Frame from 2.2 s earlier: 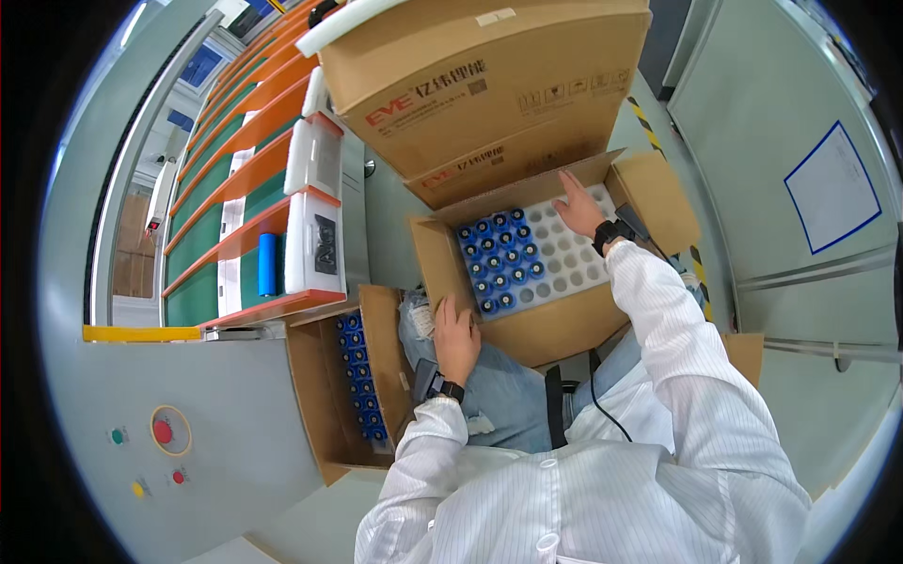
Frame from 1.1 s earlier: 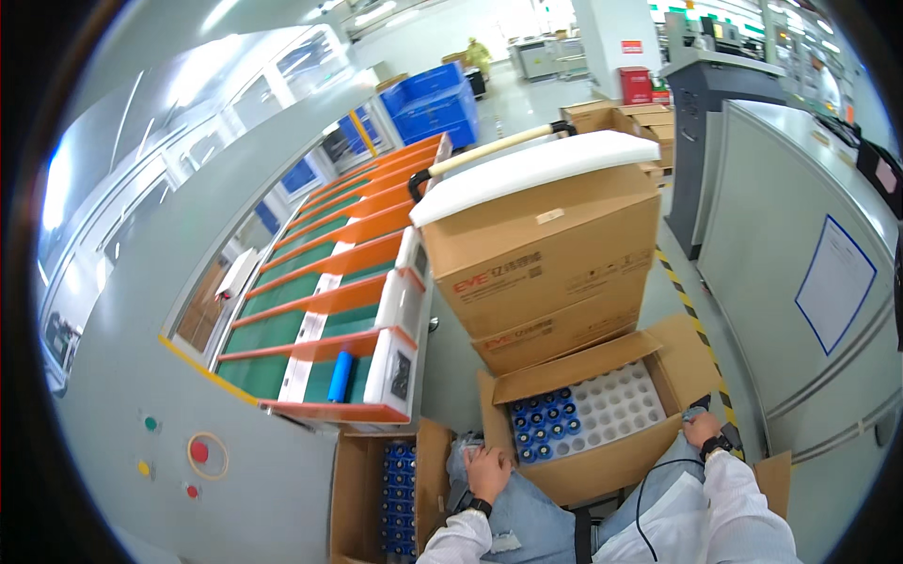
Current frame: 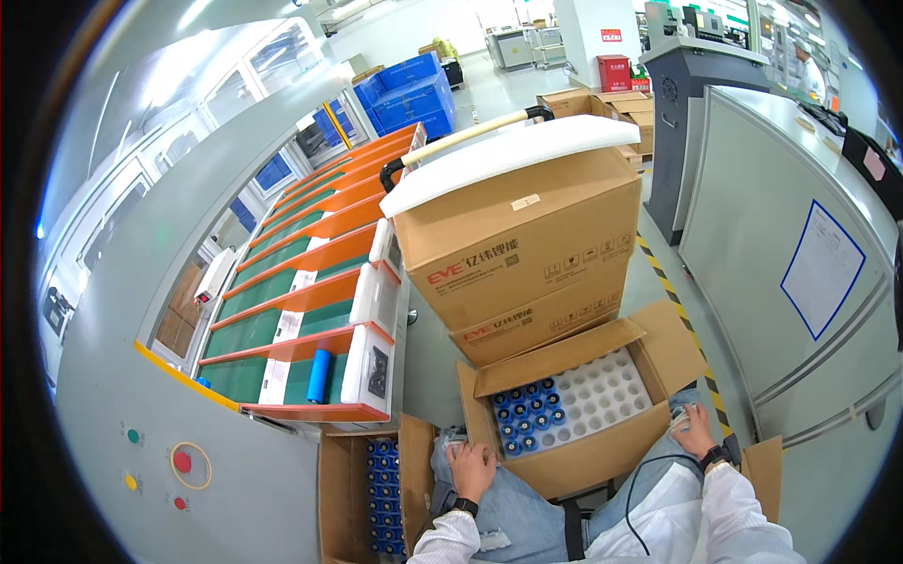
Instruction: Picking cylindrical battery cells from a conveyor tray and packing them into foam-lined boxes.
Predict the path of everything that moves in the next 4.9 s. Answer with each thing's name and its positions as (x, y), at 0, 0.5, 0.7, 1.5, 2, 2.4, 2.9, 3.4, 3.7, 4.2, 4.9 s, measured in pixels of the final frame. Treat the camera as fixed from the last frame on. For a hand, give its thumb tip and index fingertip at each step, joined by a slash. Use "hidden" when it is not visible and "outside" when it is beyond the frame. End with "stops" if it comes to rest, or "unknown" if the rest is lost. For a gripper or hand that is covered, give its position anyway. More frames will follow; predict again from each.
blue battery cell: hidden hidden hidden hidden hidden hidden hidden hidden hidden (326, 263) (308, 296)
blue battery cell: hidden hidden hidden hidden hidden hidden hidden hidden hidden (350, 259) (337, 292)
left hand: (492, 456)/(485, 449) (490, 456)/(483, 450) (492, 455)/(485, 449) (493, 454)/(487, 447) (497, 452)/(491, 446) (495, 455)/(490, 449) (491, 453)/(486, 447) (327, 332)/(322, 329) (336, 276)/(329, 277) (374, 272)/(356, 270) (306, 298)/(331, 289)
right hand: (674, 434)/(688, 406) (669, 427)/(691, 397) (671, 444)/(705, 409) (674, 443)/(707, 407) (687, 447)/(695, 439) (688, 436)/(691, 433) (682, 435)/(685, 429) (680, 437)/(685, 418) (685, 435)/(698, 415) (684, 429)/(696, 414) (563, 425)/(556, 410)

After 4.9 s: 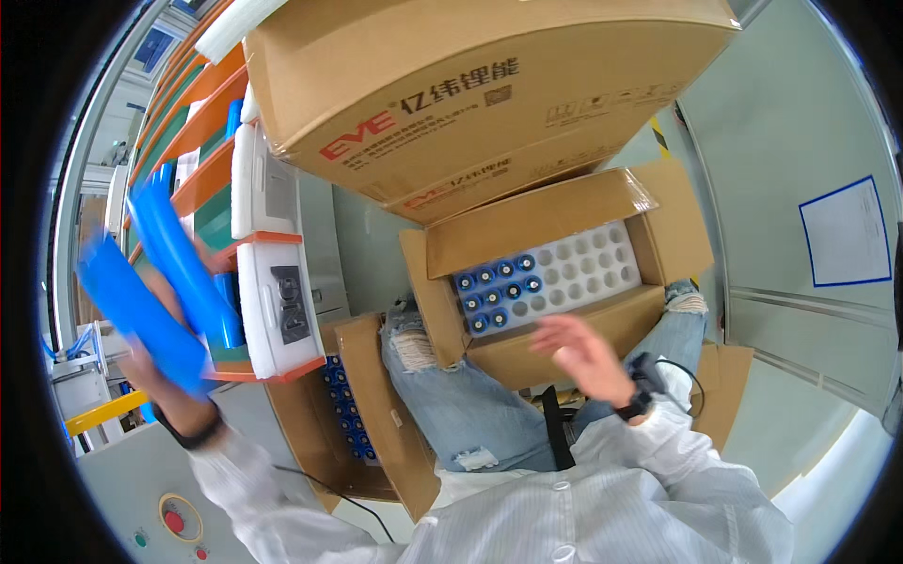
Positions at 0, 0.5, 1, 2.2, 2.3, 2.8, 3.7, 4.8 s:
blue battery cell: (141, 313) (527, 337) (520, 318) stops
blue battery cell: (181, 261) (573, 329) (541, 308) stops
blue battery cell: hidden hidden hidden hidden hidden (247, 112) (490, 399) (523, 232)
blue battery cell: hidden hidden hidden hidden hidden (263, 102) (518, 381) (547, 227)
left hand: (139, 324)/(175, 247) (528, 365)/(513, 354) (520, 333)/(509, 326) (371, 319)/(362, 301) (233, 231)/(229, 226) (276, 129)/(270, 125) (487, 400)/(496, 387) (525, 236)/(509, 218)
right hand: (559, 355)/(547, 324) (566, 346)/(573, 318) (553, 312)/(552, 301) (528, 323)/(529, 312) (545, 335)/(546, 325) (542, 337)/(545, 330) (525, 360)/(497, 359) (549, 240)/(557, 229)

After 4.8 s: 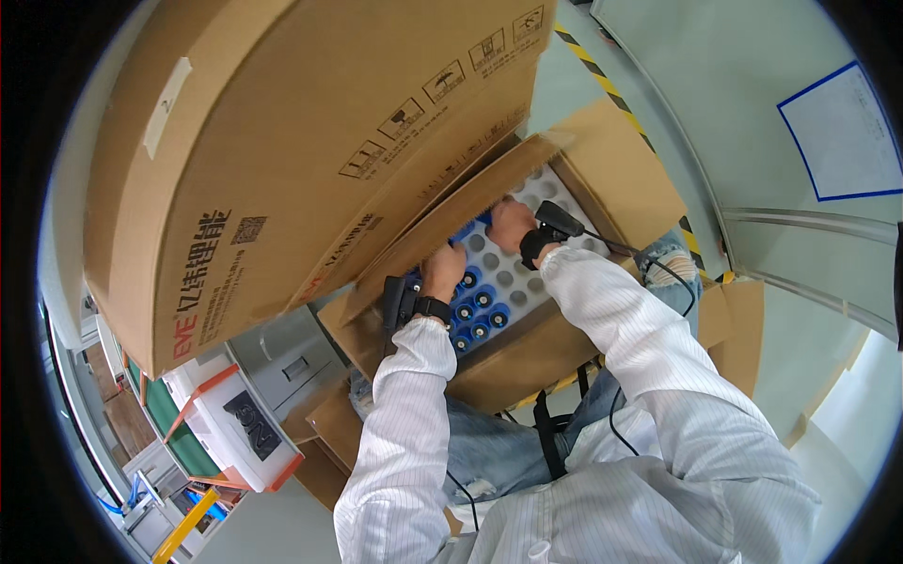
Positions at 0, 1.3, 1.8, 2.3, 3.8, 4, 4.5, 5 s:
left hand: (464, 239)/(442, 223) (267, 424)/(228, 412) (263, 437)/(233, 435) (223, 413)/(212, 407) (360, 473)/(346, 475) (439, 432)/(417, 429) (445, 410)/(426, 404) (444, 412)/(426, 404)
right hand: (494, 231)/(501, 214) (551, 309)/(552, 301) (552, 308)/(549, 288) (553, 309)/(547, 288) (554, 295)/(553, 288) stops

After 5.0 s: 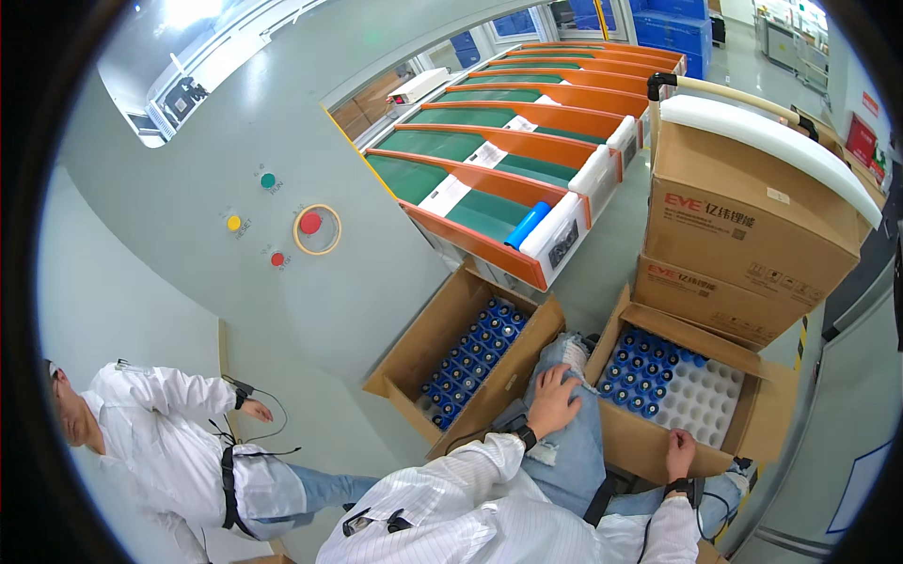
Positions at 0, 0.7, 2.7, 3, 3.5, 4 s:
empty foam-lined cardboard box: (265, 558) (265, 558) (265, 558) outside outside outside
left hand: (577, 400)/(579, 383) (577, 400)/(577, 383) (553, 363)/(554, 349) (563, 385)/(563, 371) (579, 394)/(578, 379) (577, 396)/(577, 383)
right hand: (673, 434)/(673, 432) (672, 435)/(673, 434) outside outside unknown

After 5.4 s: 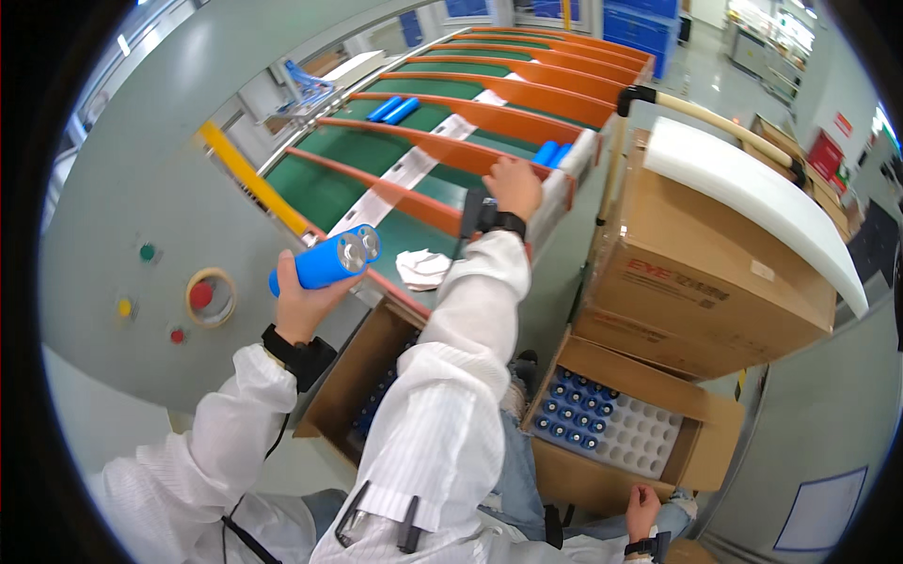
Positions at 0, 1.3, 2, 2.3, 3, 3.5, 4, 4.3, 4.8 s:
pair of blue battery cells: hidden (463, 161) (352, 439) (358, 443) hidden hidden hidden (340, 436) (359, 441)
left hand: (527, 176)/(520, 170) (453, 135)/(457, 134) (362, 447)/(353, 437) (351, 459)/(341, 441) (408, 430)/(403, 414) (416, 425)/(414, 411) (376, 431)/(375, 422) (347, 435)/(343, 425) (361, 456)/(352, 438)
right hand: (635, 488)/(634, 487) (623, 493)/(623, 494) (615, 486)/(615, 486) (599, 493)/(600, 492) (590, 496)/(593, 494) (605, 503)/(605, 499) (591, 507)/(592, 506) (599, 508)/(601, 506) (629, 464)/(631, 459)

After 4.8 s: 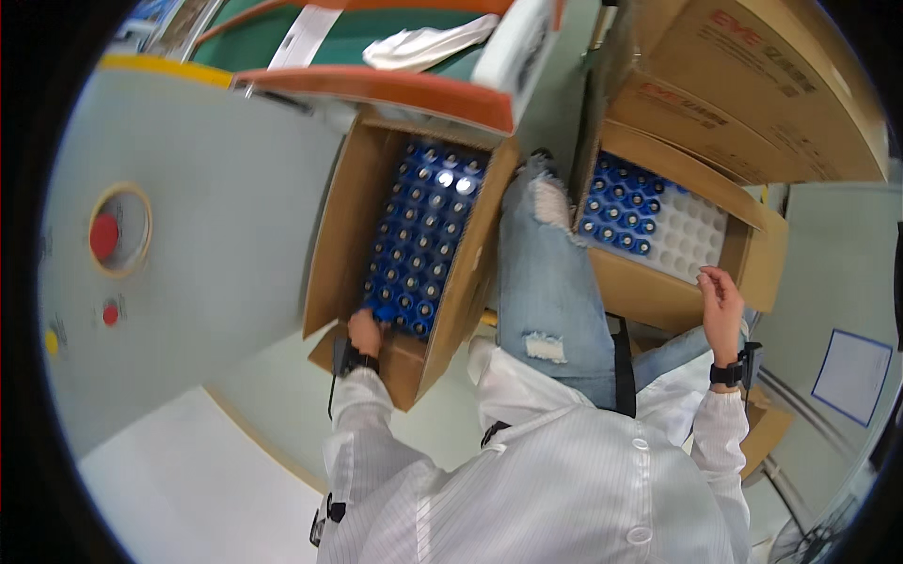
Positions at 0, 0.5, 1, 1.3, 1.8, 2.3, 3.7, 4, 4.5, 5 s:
white foam sheet: outside outside (794, 5) (506, 107) (430, 183) (409, 269) (423, 260) (414, 251) stops
left hand: (386, 329)/(370, 312) (380, 304)/(364, 295) (395, 291)/(377, 289) (373, 364)/(240, 288) (362, 319)/(380, 304) (353, 355)/(369, 350) (428, 272)/(420, 258) (351, 340)/(349, 340) (341, 288)/(321, 278) (367, 292)/(336, 279)
right hand: (704, 278)/(702, 271) (840, 160)/(874, 149) unknown

